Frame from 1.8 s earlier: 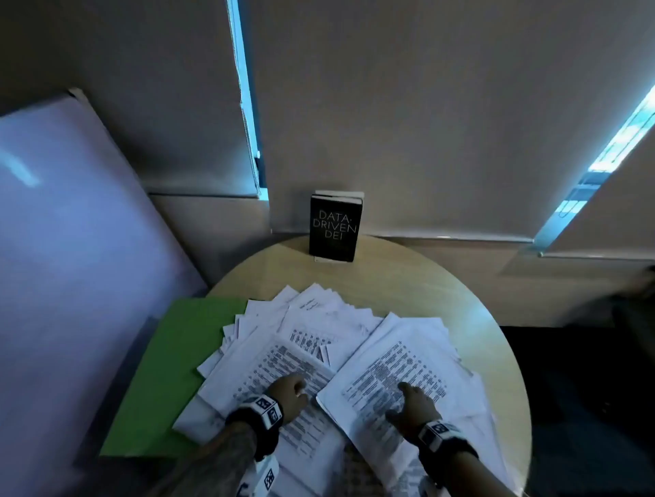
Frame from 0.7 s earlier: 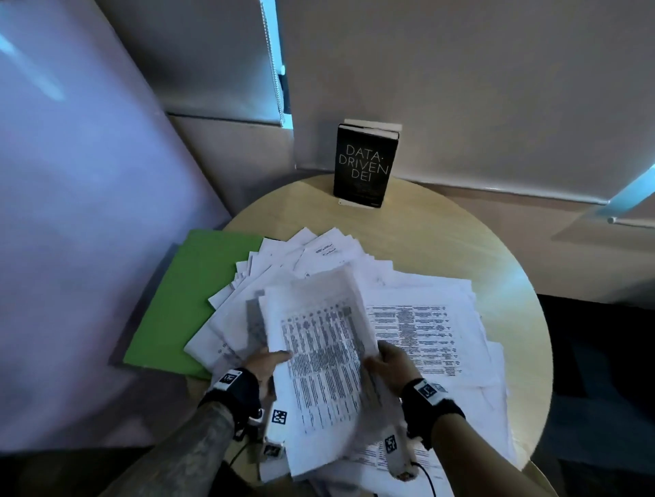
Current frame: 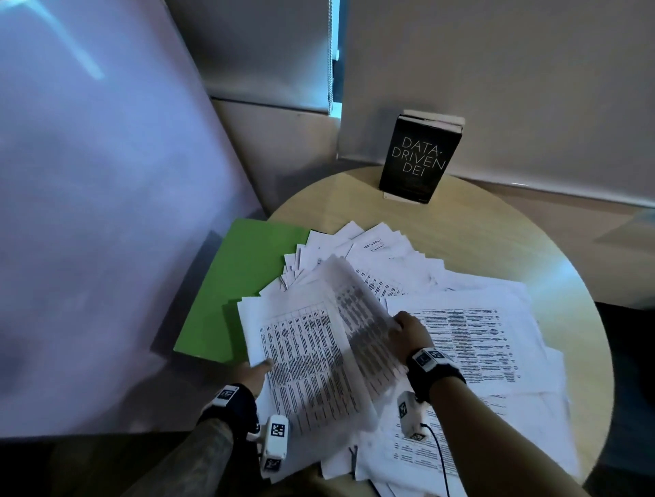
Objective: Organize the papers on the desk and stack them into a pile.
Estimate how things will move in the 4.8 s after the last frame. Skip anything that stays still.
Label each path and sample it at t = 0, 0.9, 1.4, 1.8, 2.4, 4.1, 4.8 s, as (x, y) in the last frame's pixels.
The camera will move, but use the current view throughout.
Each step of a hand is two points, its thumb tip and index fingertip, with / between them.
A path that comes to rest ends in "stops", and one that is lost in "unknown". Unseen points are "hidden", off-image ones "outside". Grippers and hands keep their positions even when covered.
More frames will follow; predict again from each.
bundle of printed sheets: (307, 364) (363, 330) (335, 343) (357, 278) (353, 272) (497, 242) (497, 242)
bundle of printed sheets: (463, 343) (463, 343) (463, 343) (463, 343) (463, 343) hidden (419, 327)
left hand: (271, 357)/(248, 366) (293, 332)/(290, 336) (300, 339)/(296, 337) (318, 292)/(315, 284) (324, 293)/(317, 294) unknown
right hand: (395, 330)/(394, 330) (433, 348)/(430, 345) (373, 353)/(385, 336) (405, 313)/(405, 294) (398, 326)/(403, 323) unknown

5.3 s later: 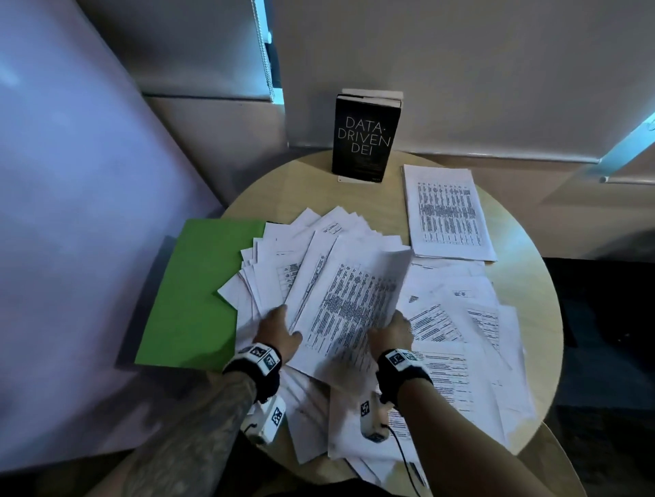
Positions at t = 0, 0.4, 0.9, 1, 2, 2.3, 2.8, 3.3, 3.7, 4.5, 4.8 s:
bundle of printed sheets: (350, 309) (334, 305) (328, 269) (326, 255) (356, 222) (417, 206) (433, 208) (447, 209) stops
bundle of printed sheets: (425, 395) (425, 395) (425, 395) (425, 395) (425, 395) (425, 395) (425, 395) (425, 395) (406, 400) (430, 373) (407, 332)
left hand: (295, 328)/(280, 306) (292, 318)/(275, 304) (280, 284)/(281, 271) (276, 278)/(276, 264) (323, 241)/(314, 235) (352, 245)/(348, 235) unknown
right hand: (373, 332)/(387, 324) (361, 319)/(365, 316) (364, 293)/(377, 291) (367, 285)/(377, 281) (406, 298)/(412, 298) (442, 277)/(446, 280) unknown

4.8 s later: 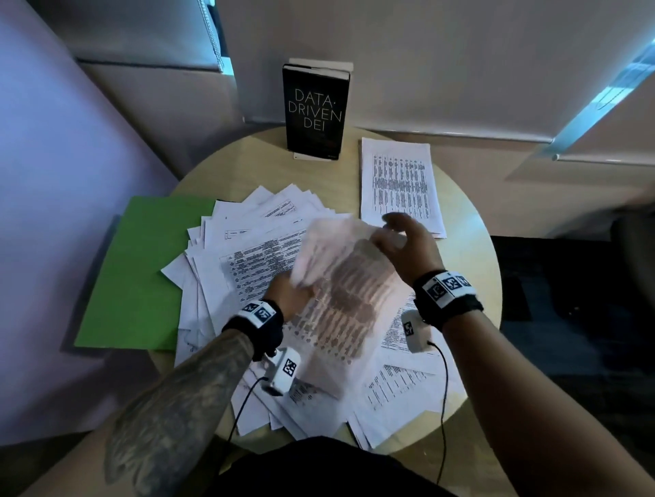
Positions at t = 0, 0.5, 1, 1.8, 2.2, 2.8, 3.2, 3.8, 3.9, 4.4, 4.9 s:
bundle of printed sheets: (343, 305) (239, 309) (231, 298) (240, 296) (223, 301) (212, 311) (180, 305) (195, 301) (213, 301) (237, 319) (227, 259)
left hand: (316, 291)/(314, 289) (197, 297)/(192, 300) (187, 288)/(185, 287) (218, 276)/(216, 272) (183, 289)/(164, 288) (174, 305)/(153, 306) (137, 307)/(114, 314) (149, 304)/(126, 308) (174, 299)/(151, 300) (203, 295)/(190, 302) (184, 256)/(181, 259)
right hand: (377, 240)/(383, 228) (326, 278)/(347, 270) (313, 275)/(316, 280) (272, 268)/(273, 269) (300, 313)/(328, 284) (342, 261)/(340, 262) (324, 308)/(330, 293) (358, 275)/(361, 269) (353, 262)/(357, 255) (272, 304)/(275, 298) (269, 267)/(279, 250)

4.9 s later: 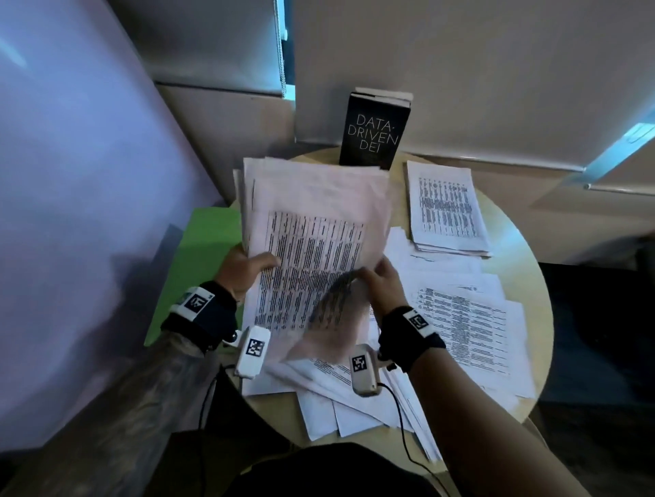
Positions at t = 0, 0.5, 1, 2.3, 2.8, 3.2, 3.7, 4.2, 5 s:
bundle of printed sheets: (310, 264) (335, 272) (336, 278) (440, 191) (443, 199) (446, 204) stops
bundle of printed sheets: (463, 330) (463, 330) (463, 330) (463, 330) (463, 330) (457, 325) (437, 320) (338, 287) (212, 292)
left hand: (284, 258)/(276, 262) (298, 262)/(291, 250) (298, 273)/(293, 259) (304, 298)/(307, 299) unknown
right hand: (352, 274)/(357, 258) (387, 281)/(393, 272) (379, 294)/(382, 288) (459, 258)/(464, 255) unknown

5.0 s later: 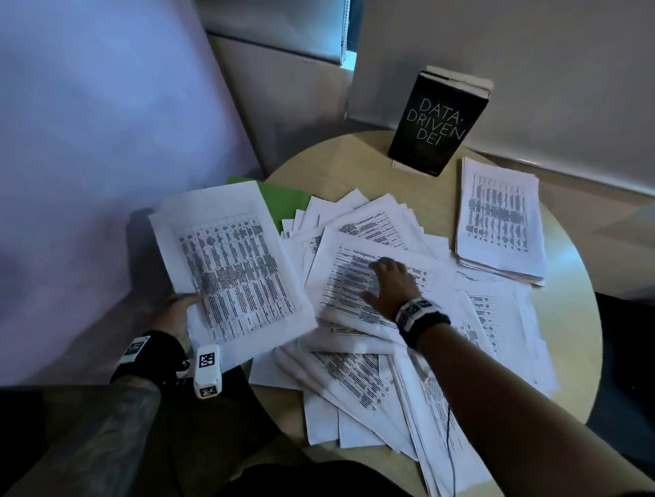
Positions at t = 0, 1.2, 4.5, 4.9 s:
bundle of printed sheets: (233, 275) (315, 302) (497, 210) (497, 210)
bundle of printed sheets: (445, 415) (445, 415) (436, 380) (415, 359)
left hand: (200, 291)/(197, 295) (275, 294)/(268, 293) (330, 352)/(341, 352) (385, 351)/(369, 336)
right hand: (360, 293)/(370, 267) (435, 260)/(438, 265) (474, 328)/(497, 315) (468, 353)/(467, 349)

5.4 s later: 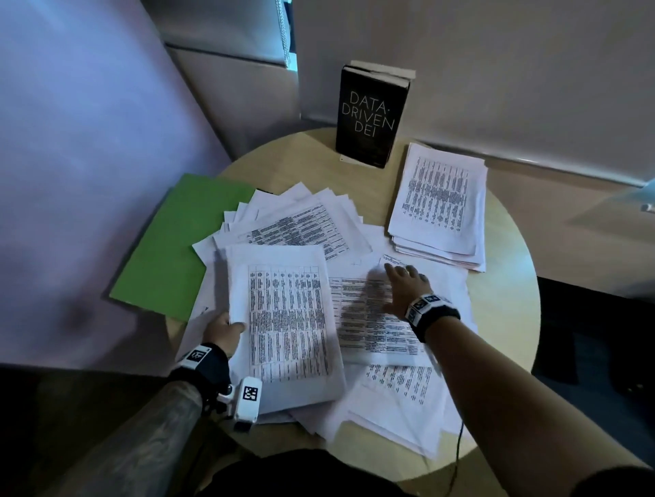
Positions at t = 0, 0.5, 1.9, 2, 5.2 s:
bundle of printed sheets: (287, 324) (275, 329) (264, 295) (266, 300) (448, 192)
left hand: (244, 325)/(244, 324) (231, 328)/(228, 332) (240, 276)/(245, 282) (243, 284)/(246, 285) (197, 343)/(201, 340)
right hand: (381, 307)/(388, 267) (381, 327)/(385, 269) (347, 332)/(342, 326) (348, 331)/(338, 327) (384, 270)/(389, 268)

